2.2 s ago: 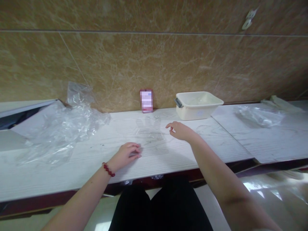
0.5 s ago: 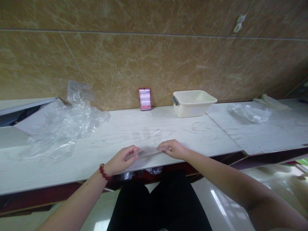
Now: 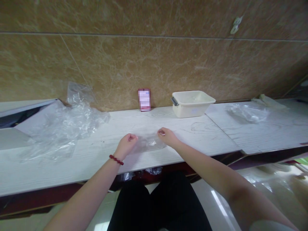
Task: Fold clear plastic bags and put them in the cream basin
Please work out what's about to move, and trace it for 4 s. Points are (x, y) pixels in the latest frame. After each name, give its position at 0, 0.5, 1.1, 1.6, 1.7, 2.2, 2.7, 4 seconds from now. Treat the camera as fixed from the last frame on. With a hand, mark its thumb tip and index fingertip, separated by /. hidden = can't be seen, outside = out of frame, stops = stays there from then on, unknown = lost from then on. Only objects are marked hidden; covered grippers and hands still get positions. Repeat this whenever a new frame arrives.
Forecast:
clear plastic bag: (147, 141) (146, 136) (146, 132) (147, 133) (147, 133) (151, 134) (151, 137) (150, 132)
left hand: (138, 138)/(136, 139) (137, 135)/(135, 137) (138, 131)/(136, 132) (139, 131)/(136, 128) (139, 131)/(136, 128) (147, 133)/(148, 130) (149, 138)/(150, 132) (149, 131)/(148, 126)
right hand: (157, 134)/(157, 134) (156, 131)/(157, 131) (158, 129)/(157, 129) (158, 129)/(159, 126) (158, 128)/(159, 127) (158, 128)/(158, 128) (148, 124)/(148, 123) (151, 131)/(150, 124)

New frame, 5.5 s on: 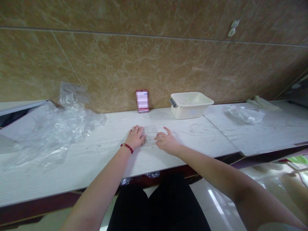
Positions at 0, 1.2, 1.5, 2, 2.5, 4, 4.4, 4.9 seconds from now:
clear plastic bag: (149, 137) (154, 134) (155, 129) (148, 124) (144, 129) (147, 130) (146, 128) (146, 128)
left hand: (144, 135)/(141, 127) (149, 138)/(152, 137) (149, 130)/(150, 133) (138, 121)/(144, 119) (137, 126)/(141, 123) (136, 123)/(140, 125) (142, 128)/(141, 125) (142, 129)/(141, 124)
right hand: (158, 144)/(157, 146) (162, 131)/(160, 128) (167, 125)/(164, 125) (159, 118)/(155, 119) (149, 125)/(150, 126) (154, 124)/(151, 124) (156, 125)/(151, 124) (153, 124)/(153, 118)

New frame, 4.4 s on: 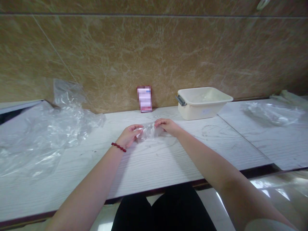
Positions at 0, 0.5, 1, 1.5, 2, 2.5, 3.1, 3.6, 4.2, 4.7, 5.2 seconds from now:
clear plastic bag: (149, 131) (149, 130) (148, 128) (147, 128) (149, 132) (149, 133) (143, 136) (148, 136) (149, 125) (149, 123) (150, 125)
left hand: (143, 131)/(142, 127) (143, 132)/(143, 126) (143, 131)/(143, 124) (142, 132)/(142, 122) (141, 133)/(143, 128) (143, 135)/(144, 128) (145, 138)/(148, 129) (142, 138)/(145, 129) (140, 129)/(137, 118) (143, 130)/(140, 119) (142, 127)/(143, 121)
right hand: (160, 127)/(154, 126) (157, 126)/(158, 119) (154, 132)/(155, 132) (155, 128)/(157, 128) (160, 129)/(155, 129) (159, 125)/(152, 125) (144, 141)/(146, 130) (154, 133)/(155, 125) (146, 131)/(141, 139) (154, 124)/(154, 124) (157, 118)/(157, 119)

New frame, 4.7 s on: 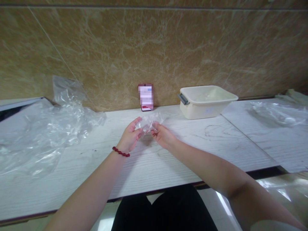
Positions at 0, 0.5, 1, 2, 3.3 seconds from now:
clear plastic bag: (150, 122) (152, 124) (153, 130) (153, 129) hidden
left hand: (144, 129)/(142, 117) (143, 126)/(144, 120) (153, 139)/(153, 126) (153, 137)/(151, 124) (149, 131)/(152, 126)
right hand: (155, 123)/(155, 123) (159, 117)/(158, 118) (161, 117)/(157, 123) (156, 122)/(158, 123) unknown

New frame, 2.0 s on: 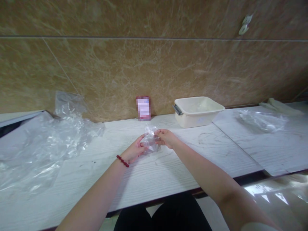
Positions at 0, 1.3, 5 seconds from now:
left hand: (150, 147)/(149, 134) (147, 141)/(149, 136) (147, 140)/(149, 136)

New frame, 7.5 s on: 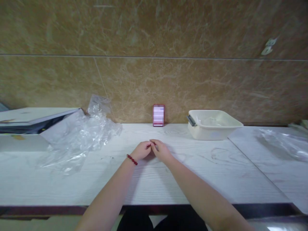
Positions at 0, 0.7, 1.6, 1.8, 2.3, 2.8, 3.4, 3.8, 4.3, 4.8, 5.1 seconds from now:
clear plastic bag: hidden (108, 129) (109, 128) (111, 128) (139, 133) (146, 134) (150, 136) (153, 135) (157, 123) (156, 134) (158, 147)
left hand: (152, 147)/(156, 147) (112, 132)/(111, 130) (107, 130)/(108, 129) (110, 131)/(111, 130) (136, 127)/(135, 128) (139, 125)/(139, 126) (146, 123)/(143, 123) (152, 124)/(150, 122) (147, 109)/(146, 107) (147, 137)/(146, 136) (150, 162)/(152, 161)
right hand: (152, 144)/(149, 141) (152, 146)/(149, 146) (153, 147)/(149, 147) (152, 146)/(149, 147) (153, 144)/(150, 144) (151, 144)/(160, 130) (165, 135)/(162, 133) (158, 124)/(159, 117) (164, 107)/(163, 108) (165, 137)/(161, 137) (166, 161)/(162, 159)

